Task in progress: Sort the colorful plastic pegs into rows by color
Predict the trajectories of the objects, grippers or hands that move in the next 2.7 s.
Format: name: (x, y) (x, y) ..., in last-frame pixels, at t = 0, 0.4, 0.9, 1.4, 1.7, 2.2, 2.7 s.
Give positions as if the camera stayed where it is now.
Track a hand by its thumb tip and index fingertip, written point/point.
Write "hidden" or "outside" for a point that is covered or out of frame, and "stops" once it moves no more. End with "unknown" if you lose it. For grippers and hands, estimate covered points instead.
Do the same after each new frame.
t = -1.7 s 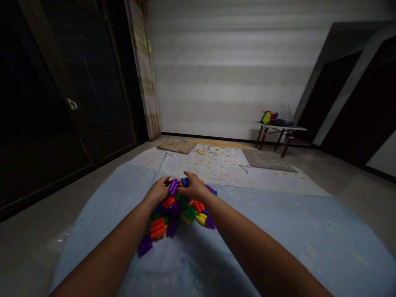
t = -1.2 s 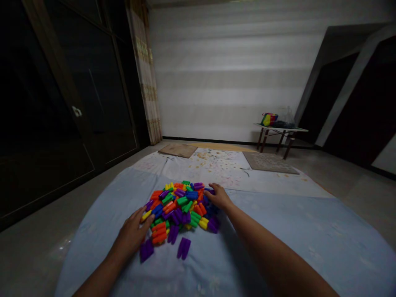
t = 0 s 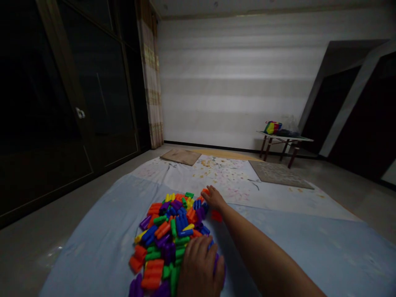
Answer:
pile of colorful plastic pegs: (170, 235) (167, 239) (173, 246) (179, 245) (181, 240) (173, 241) (168, 236)
left hand: (218, 259)/(219, 248) (216, 257)/(217, 248) (227, 265)/(227, 257) outside/(220, 291) (210, 277)/(219, 263) (229, 254)/(228, 245) (208, 247)/(212, 240)
right hand: (202, 193)/(205, 187) (192, 199)/(187, 202) (231, 210)/(220, 209) (275, 243)/(261, 238) (273, 244)/(259, 240) (271, 246)/(259, 245) (270, 248)/(258, 245)

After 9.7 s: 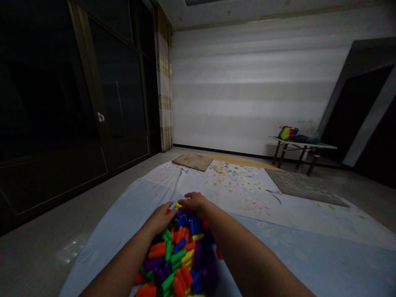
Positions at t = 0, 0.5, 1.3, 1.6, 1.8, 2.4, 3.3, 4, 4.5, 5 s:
pile of colorful plastic pegs: (179, 250) (192, 261) (216, 289) outside (213, 272) (224, 281) (253, 272) (254, 251) (250, 274) (257, 267)
left hand: (178, 208)/(175, 203) (194, 220)/(190, 218) (180, 228)/(180, 218) (132, 238)/(135, 229) (125, 250)/(132, 233) (129, 244)/(125, 232) (160, 230)/(153, 220) (160, 234)/(159, 219) stops
right hand: (178, 204)/(185, 198) (193, 218)/(195, 214) (254, 249)/(245, 228) (177, 272)/(174, 240) (119, 291)/(132, 248) (190, 264)/(189, 247) outside/(184, 296) (183, 217)/(185, 207) (209, 232)/(208, 220) (217, 243)/(217, 238)

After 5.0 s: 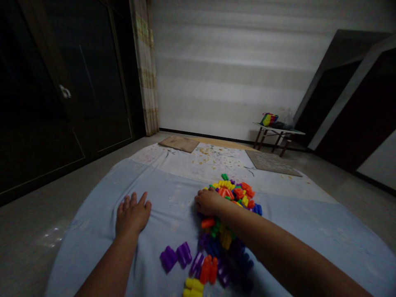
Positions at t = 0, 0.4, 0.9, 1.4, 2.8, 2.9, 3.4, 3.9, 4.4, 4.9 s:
pile of colorful plastic pegs: (229, 219) (244, 220) (249, 219) (249, 223) (233, 219) (232, 218) (221, 221) (214, 222) (228, 228) (216, 224)
left hand: (149, 203)/(145, 193) (151, 201)/(148, 193) (169, 211)/(165, 200) (152, 222)/(150, 210) (196, 207)/(193, 200) (194, 207)/(192, 201) (192, 207)/(194, 199) (193, 210)/(195, 201) (194, 206)/(194, 198) (188, 199)/(191, 195)
right hand: (199, 207)/(199, 203) (180, 247)/(178, 231) (215, 236)/(214, 229) (208, 296)/(205, 290) (250, 182)/(248, 178) (247, 180)/(245, 178) (218, 180)/(215, 179) (211, 175)/(211, 178) (264, 198)/(258, 204) (236, 190)/(230, 201)

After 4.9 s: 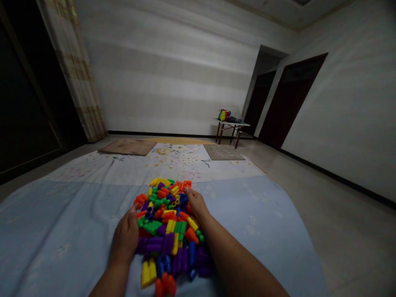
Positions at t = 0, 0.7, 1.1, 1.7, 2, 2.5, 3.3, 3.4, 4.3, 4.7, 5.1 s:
pile of colorful plastic pegs: (168, 228) (164, 236) (166, 238) (166, 238) (165, 240) (160, 238) (155, 223) (155, 220) (148, 230) (145, 232) (148, 236)
left hand: (133, 212)/(140, 206) (125, 214)/(134, 205) (131, 203)/(136, 200) (172, 233)/(173, 211) (166, 229)/(163, 207) outside/(188, 246) (162, 202)/(153, 193) (153, 207)/(155, 198) (69, 233)/(87, 227) (76, 232)/(92, 230) (80, 230)/(95, 230)
right hand: (186, 188)/(183, 200) (188, 208)/(183, 205) (210, 208)/(205, 207) (208, 211)/(203, 211) (207, 212)/(202, 211) (207, 212)/(202, 212) (205, 212)/(200, 212) (205, 211)/(200, 212) (202, 207)/(199, 205) (180, 186)/(180, 183) (185, 213)/(183, 206)

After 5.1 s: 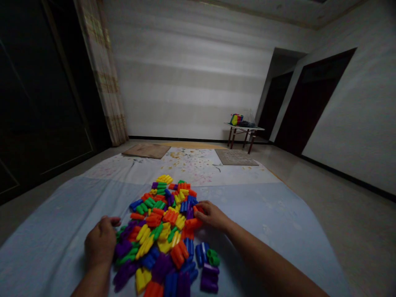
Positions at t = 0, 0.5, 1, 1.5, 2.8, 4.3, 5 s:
orange plastic peg: (199, 210) (207, 222) (208, 223) (206, 216) (220, 216) stops
left hand: (109, 219)/(120, 221) (111, 215)/(119, 216) (198, 226)/(194, 222) (198, 221)/(196, 223) (228, 257)/(229, 252) (175, 219)/(175, 208) (175, 217)/(175, 208)
right hand: (197, 213)/(194, 206) (208, 232)/(205, 222) (212, 231)/(206, 219) (212, 223)/(209, 211) (219, 219)/(219, 209) (222, 220)/(218, 210) (223, 220)/(220, 212)

